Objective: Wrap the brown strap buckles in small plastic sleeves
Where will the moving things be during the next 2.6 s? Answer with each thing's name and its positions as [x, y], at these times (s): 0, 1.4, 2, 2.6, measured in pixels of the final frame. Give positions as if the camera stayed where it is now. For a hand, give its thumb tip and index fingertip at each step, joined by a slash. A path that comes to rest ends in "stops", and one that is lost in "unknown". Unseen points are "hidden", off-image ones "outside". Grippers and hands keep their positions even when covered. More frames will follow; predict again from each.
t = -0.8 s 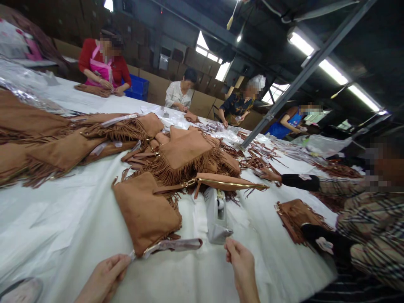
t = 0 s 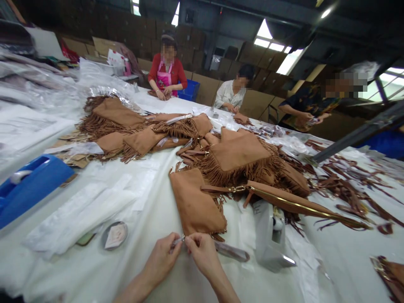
left hand: [182, 241]/[182, 245] [181, 233]/[179, 240] [177, 233]/[177, 236] [175, 230]/[174, 231]
right hand: [188, 237]/[187, 251] [183, 237]/[190, 230] [186, 237]/[188, 241] [183, 250]/[188, 233]

